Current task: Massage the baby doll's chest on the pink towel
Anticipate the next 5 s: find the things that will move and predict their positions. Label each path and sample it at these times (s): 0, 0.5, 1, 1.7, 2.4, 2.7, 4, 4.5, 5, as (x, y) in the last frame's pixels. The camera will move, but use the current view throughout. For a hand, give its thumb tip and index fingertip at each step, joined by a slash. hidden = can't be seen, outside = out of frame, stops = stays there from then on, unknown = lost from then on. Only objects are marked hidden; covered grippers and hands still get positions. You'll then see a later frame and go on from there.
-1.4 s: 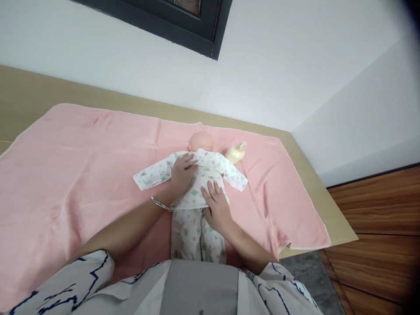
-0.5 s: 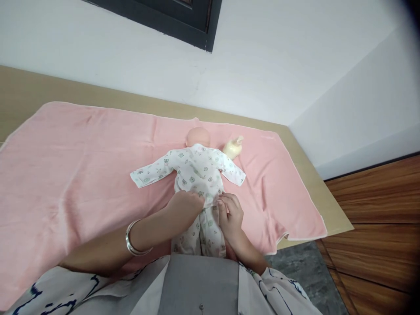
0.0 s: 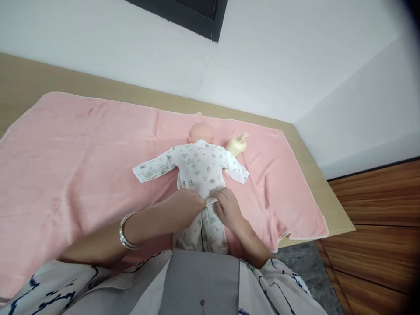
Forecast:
baby doll's white patterned shirt: (201, 170) (201, 172) (205, 181) stops
left hand: (189, 209)/(195, 216) (195, 214)/(190, 224) (232, 147)/(235, 147) (200, 136)/(221, 138) (187, 131)/(214, 134) (184, 140)/(206, 137) (246, 208)/(237, 165) (165, 140)/(190, 119) (213, 183)/(231, 171)
right hand: (215, 201)/(208, 199) (203, 216)/(208, 212) (249, 151)/(245, 139) (209, 154)/(216, 126) (231, 156)/(241, 128) (221, 159)/(223, 135) (244, 154)/(220, 135) (164, 261)/(186, 189) (211, 182)/(230, 143)

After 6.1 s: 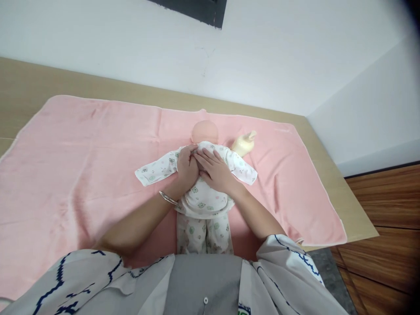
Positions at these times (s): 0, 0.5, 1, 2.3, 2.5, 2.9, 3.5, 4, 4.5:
left hand: (193, 154)/(198, 148) (192, 154)/(199, 150) (189, 155)/(196, 148) (198, 159)/(202, 150) (206, 167)/(206, 153) (203, 159)/(197, 145) stops
right hand: (201, 171)/(195, 156) (203, 180)/(208, 161) (208, 178)/(211, 160) (206, 175)/(211, 158) (212, 158)/(216, 146) (207, 170)/(209, 156) (209, 163)/(211, 153) (202, 175)/(203, 161) (211, 158)/(215, 146)

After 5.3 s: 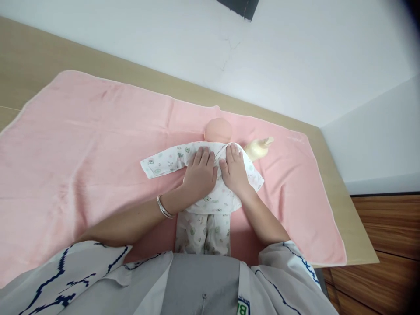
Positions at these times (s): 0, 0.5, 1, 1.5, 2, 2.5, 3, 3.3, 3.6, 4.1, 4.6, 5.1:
left hand: (216, 166)/(213, 152) (216, 166)/(211, 153) (212, 163)/(210, 150) (212, 155)/(209, 141) (212, 155)/(210, 145) (212, 157)/(212, 152) (215, 168)/(214, 156) (213, 154)/(207, 143) (217, 168)/(216, 158) (214, 165)/(214, 153) (212, 159)/(210, 146) (214, 158)/(216, 148)
right hand: (220, 159)/(227, 146) (219, 155)/(226, 144) (221, 155)/(222, 146) (219, 158)/(223, 148) (223, 155)/(226, 146) (217, 171)/(221, 159) (224, 160)/(224, 151) (215, 170)/(217, 159) (222, 155)/(222, 147) (221, 159)/(218, 152) (216, 168)/(215, 157) (215, 172)/(217, 155)

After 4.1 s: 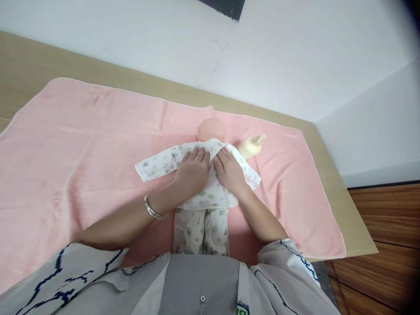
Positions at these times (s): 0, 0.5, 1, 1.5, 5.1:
left hand: (208, 165)/(208, 153) (206, 159)/(204, 146) (208, 158)/(210, 148) (201, 160)/(206, 148) (215, 160)/(217, 150)
right hand: (215, 159)/(212, 152) (210, 168)/(209, 157) stops

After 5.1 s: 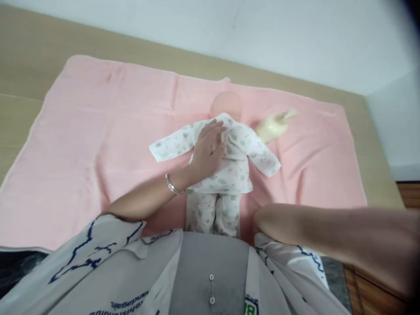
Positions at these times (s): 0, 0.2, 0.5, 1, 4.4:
left hand: (229, 141)/(231, 129) (252, 130)/(261, 126) (266, 111)/(282, 113) (260, 137)/(269, 138) (208, 133)/(227, 117)

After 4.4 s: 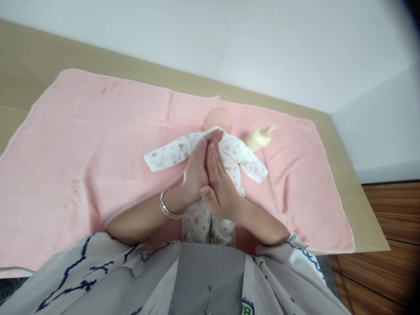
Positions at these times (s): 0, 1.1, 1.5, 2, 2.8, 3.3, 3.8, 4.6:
left hand: (206, 144)/(221, 131) (204, 146)/(212, 138) (207, 148)/(211, 138) (205, 148)/(208, 137) (213, 148)/(220, 137) (210, 152)/(211, 137) (216, 161)/(213, 145) (212, 156)/(215, 140)
right hand: (199, 189)/(207, 144) (214, 167)/(210, 151) (214, 155)/(220, 138) (213, 157)/(219, 140) (209, 168)/(209, 146) (214, 159)/(222, 142) (221, 151)/(226, 136) (218, 165)/(221, 148)

